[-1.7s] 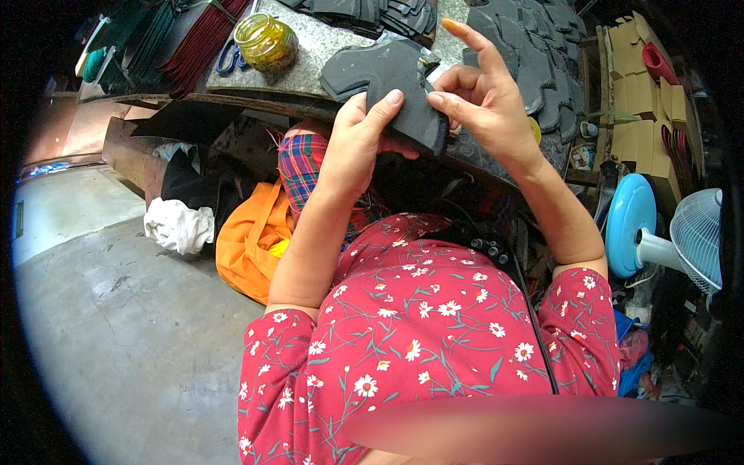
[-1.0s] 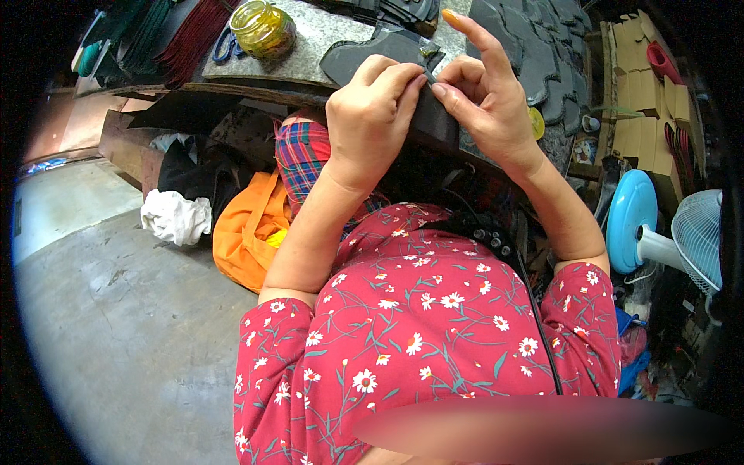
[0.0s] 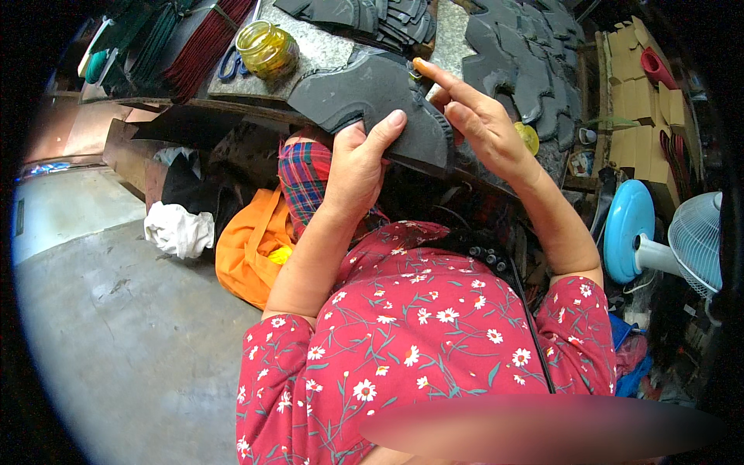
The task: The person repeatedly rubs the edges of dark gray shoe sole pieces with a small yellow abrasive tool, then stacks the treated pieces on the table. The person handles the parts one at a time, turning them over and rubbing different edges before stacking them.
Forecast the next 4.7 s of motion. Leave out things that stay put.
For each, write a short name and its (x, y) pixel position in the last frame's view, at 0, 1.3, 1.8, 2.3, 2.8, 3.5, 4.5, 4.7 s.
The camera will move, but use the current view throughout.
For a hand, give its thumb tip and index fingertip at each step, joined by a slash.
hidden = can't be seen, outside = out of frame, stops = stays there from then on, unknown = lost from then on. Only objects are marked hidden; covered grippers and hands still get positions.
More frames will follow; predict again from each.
dark gray shoe piece: (378, 91) (373, 85) (353, 81) (356, 76) (367, 80) (374, 84) stops
left hand: (394, 113)/(405, 108) (386, 104)/(398, 102) (366, 91)/(378, 90) (376, 92)/(385, 90) (394, 101)/(406, 108) (396, 103)/(409, 110) (396, 112)/(406, 116) (399, 116)/(406, 123)
right hand: (440, 108)/(421, 63) (478, 131)/(415, 102) (473, 187)/(426, 127) (446, 175)/(422, 110) (452, 115)/(450, 92) (451, 111)/(429, 106) (474, 108)/(451, 105) (470, 109)/(430, 105)

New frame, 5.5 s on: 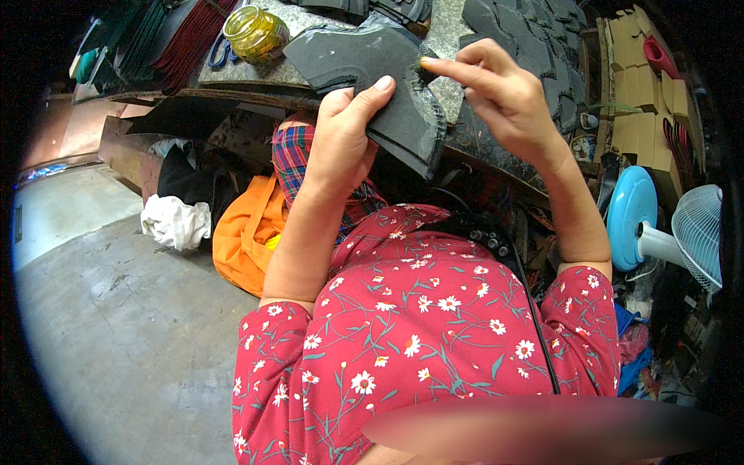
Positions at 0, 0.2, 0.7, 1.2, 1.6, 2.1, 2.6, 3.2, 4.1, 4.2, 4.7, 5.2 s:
dark gray shoe piece: (372, 65) (365, 63) (351, 57) (422, 86) (486, 75) (501, 24) (469, 45) hidden hidden hidden hidden hidden
dark gray shoe piece: hidden hidden hidden (348, 64) (312, 120) (321, 113) (331, 108) (340, 106) (346, 106) (373, 108) (415, 124) (420, 151)
left hand: (383, 77)/(397, 81) (372, 74)/(388, 79) (379, 75)/(381, 61) (364, 87)/(387, 100) (301, 123)/(312, 105) (309, 114)/(319, 103) (322, 111)/(333, 106) (331, 109)/(341, 102) (350, 113)/(352, 95) (382, 120)/(380, 90) (412, 104)/(403, 67) (416, 125)/(414, 75)
right hand: (478, 92)/(431, 60) (469, 117)/(414, 98) (472, 127)/(442, 123) (447, 73)/(452, 13) (507, 73)/(499, 11) (523, 16)/outside outside (253, 56)/(259, 26) (340, 53)/outside (391, 86)/outside (444, 105)/(433, 28) (457, 80)/(415, 49)

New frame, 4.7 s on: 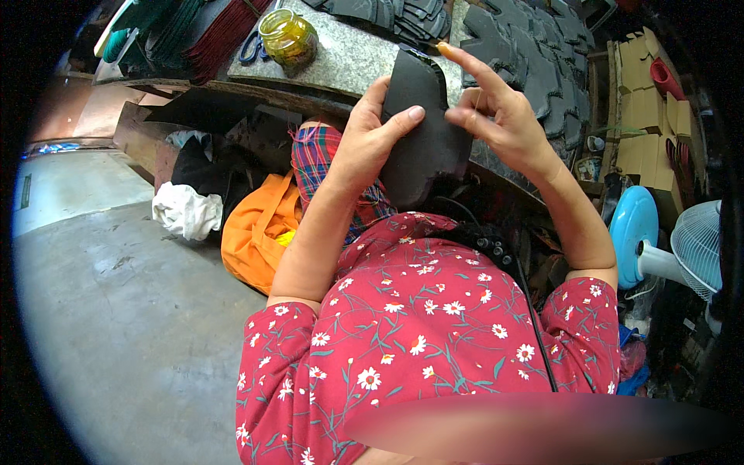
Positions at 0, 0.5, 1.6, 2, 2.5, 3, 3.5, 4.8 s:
dark gray shoe piece: (424, 130) (428, 155) (412, 133) (363, 121) (293, 116) (323, 91) (350, 72) (379, 55)
left hand: (422, 111)/(417, 79) (425, 130)/(426, 86) (400, 105)/(400, 68) (343, 91)/(339, 58) (281, 121)/(285, 102) (338, 104)/(336, 85) (370, 82)/(363, 63) (393, 65)/(393, 56)
right hand: (451, 114)/(445, 45) (464, 92)/(428, 62) (521, 163)/(464, 104) (460, 156)/(400, 101) (304, 46)/(287, 23) (348, 38)/(351, 20) (466, 100)/(423, 46) (523, 137)/(452, 102)

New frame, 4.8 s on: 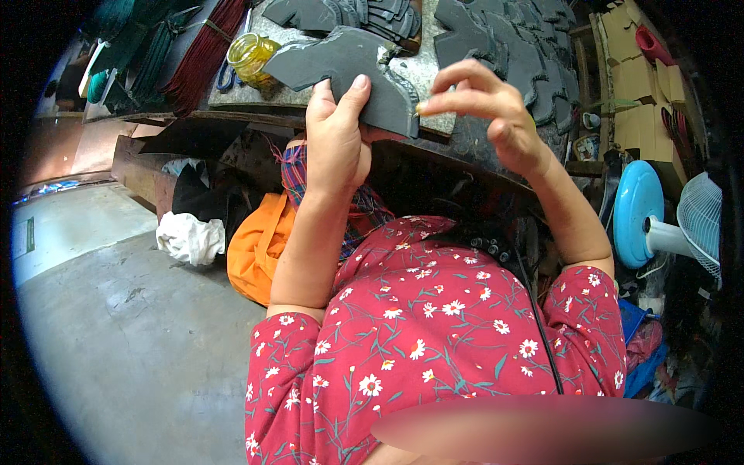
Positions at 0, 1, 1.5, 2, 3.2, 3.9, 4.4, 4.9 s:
dark gray shoe piece: (349, 67) (462, 18) outside hidden hidden hidden hidden hidden
stack of dark gray shoe pieces: hidden (319, 1) (319, 1) (319, 1) (391, 62) (394, 76) (347, 62) (247, 142)
left hand: (364, 76)/(363, 66) (384, 71)/(371, 46) (396, 73)/(382, 46) (379, 31)/(348, 5) (390, 88)/(334, 20) (419, 100)/(328, 18) (351, 113)/(331, 74) (230, 148)/(226, 135)
right hand: (503, 136)/(427, 107) outside outside outside (424, 106)/(469, 2) (403, 110)/(434, 18) (385, 85)/(395, 5) (279, 49)/(249, 26)

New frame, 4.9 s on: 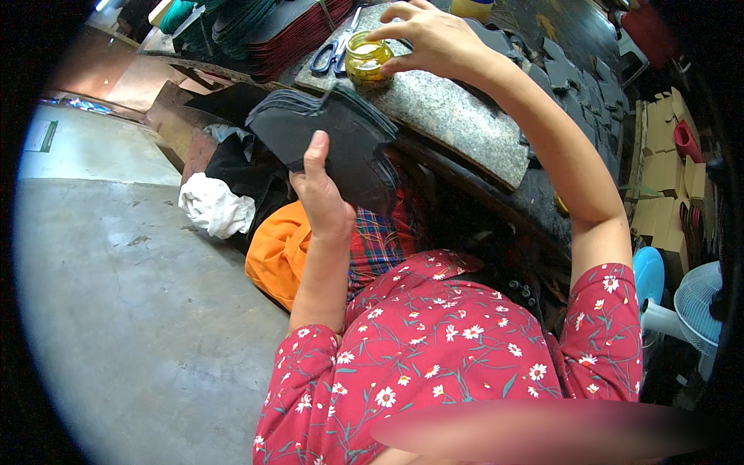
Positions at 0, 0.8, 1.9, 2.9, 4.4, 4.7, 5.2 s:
stack of dark gray shoe pieces: (337, 134) (416, 151) (457, 184) (446, 169) (368, 132) (404, 117) (430, 119)
dark gray shoe piece: (337, 144) (412, 158) (448, 186) (439, 170) (365, 138) (402, 119) (424, 119)
left hand: (318, 133)/(313, 119) (412, 146)/(412, 130) (454, 171)/(457, 156) (439, 149)/(444, 141) (355, 131)/(364, 116) (423, 137)/(415, 112) (444, 143)/(437, 115)
right hand: (387, 59)/(364, 27) (490, 79)/(421, 72) (499, 146)/(452, 96) (493, 204)/(473, 141) (455, 54)/(429, 48) (517, 148)/(453, 91) (501, 168)/(464, 106)

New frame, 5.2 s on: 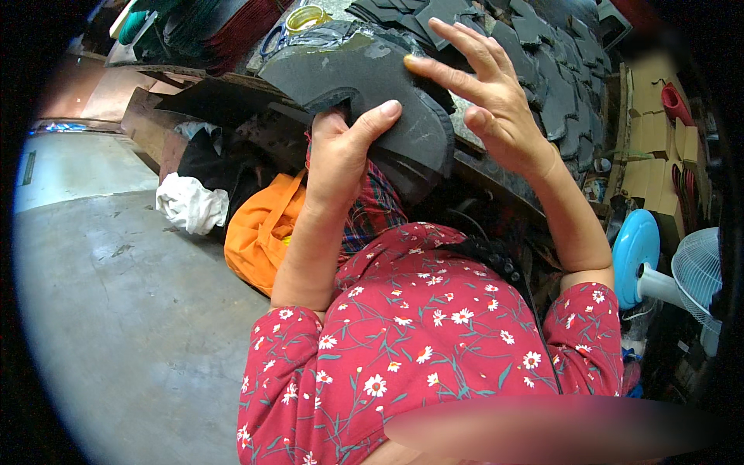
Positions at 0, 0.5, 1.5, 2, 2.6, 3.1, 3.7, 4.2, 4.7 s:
stack of dark gray shoe pieces: (372, 81) (366, 75) (353, 70) (373, 72) (441, 156) (412, 111) (372, 117) (357, 120) (406, 125)
dark gray shoe piece: (370, 84) (364, 75) (353, 68) (374, 70) (444, 104) (514, 9) hidden hidden hidden
left hand: (393, 106)/(386, 78) (380, 92)/(379, 77) (374, 79)/(371, 65) (405, 95)/(400, 74) (452, 137)/(445, 112) (409, 120)/(410, 105) (370, 123)/(381, 118) (351, 127)/(352, 109) (410, 143)/(392, 94)
right hand: (456, 125)/(414, 65) (515, 133)/(427, 93) (510, 187)/(444, 126) (473, 165)/(430, 90) (466, 99)/(468, 28) (538, 1)/outside outside (318, 34)/(311, 9) (473, 14)/(375, 50)

